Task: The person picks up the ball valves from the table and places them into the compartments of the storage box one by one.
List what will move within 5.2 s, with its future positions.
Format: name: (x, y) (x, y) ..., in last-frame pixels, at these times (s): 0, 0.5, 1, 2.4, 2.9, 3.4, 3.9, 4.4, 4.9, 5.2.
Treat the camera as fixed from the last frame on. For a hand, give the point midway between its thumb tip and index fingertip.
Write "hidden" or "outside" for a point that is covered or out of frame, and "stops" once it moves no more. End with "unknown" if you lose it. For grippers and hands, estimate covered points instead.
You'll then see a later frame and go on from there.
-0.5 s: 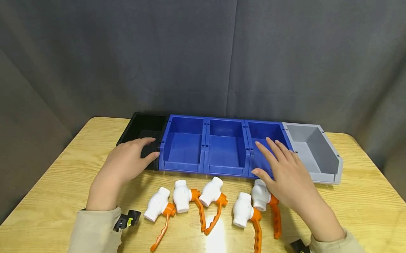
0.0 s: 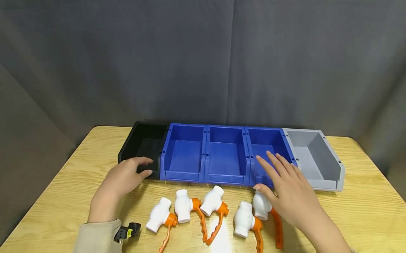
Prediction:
white ball valve with orange handle: (265, 208) (265, 208) (265, 208) (267, 213) (271, 210) (291, 199) (305, 187) (315, 168) (322, 159) (324, 156)
right hand: (253, 170) (252, 170) (256, 189) (256, 206) (259, 206) (275, 194) (289, 180) (301, 162) (309, 154) (311, 152)

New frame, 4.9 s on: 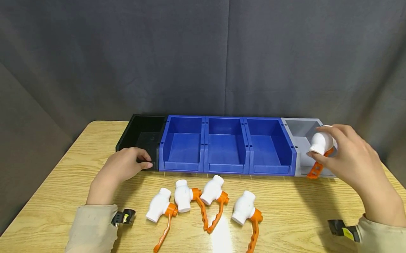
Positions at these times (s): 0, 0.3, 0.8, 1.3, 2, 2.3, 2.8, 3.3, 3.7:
white ball valve with orange handle: (322, 146) (323, 144) (321, 138) (317, 139) (311, 138) (309, 139) (307, 142) (305, 144) (305, 145)
right hand: (309, 143) (311, 141) (310, 136) (307, 136) (300, 137) (298, 139) (294, 143) (293, 142) (291, 141)

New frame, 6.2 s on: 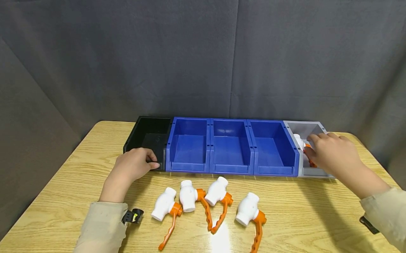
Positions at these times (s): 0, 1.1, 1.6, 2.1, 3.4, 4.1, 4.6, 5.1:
right hand: (306, 147) (283, 168) (271, 180) (259, 192) (238, 206) stops

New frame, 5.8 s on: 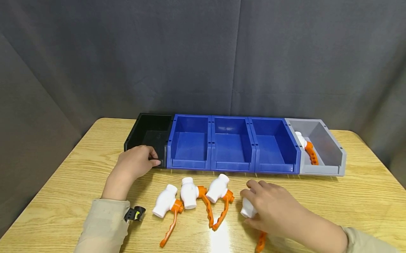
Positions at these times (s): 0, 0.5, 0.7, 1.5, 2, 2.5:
white ball valve with orange handle: (254, 207) (265, 199) (269, 193) (279, 171) (282, 155) (283, 143)
right hand: (243, 204) (252, 194) (256, 189) (266, 170) (269, 158) (269, 148)

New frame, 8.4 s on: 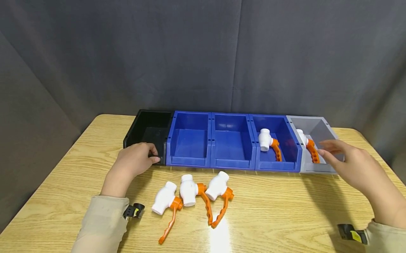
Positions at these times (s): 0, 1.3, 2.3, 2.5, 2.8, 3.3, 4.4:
left hand: (161, 157) (161, 157) (175, 144) (180, 141) (196, 146) (218, 171) (228, 187)
right hand: (312, 146) (304, 165) stops

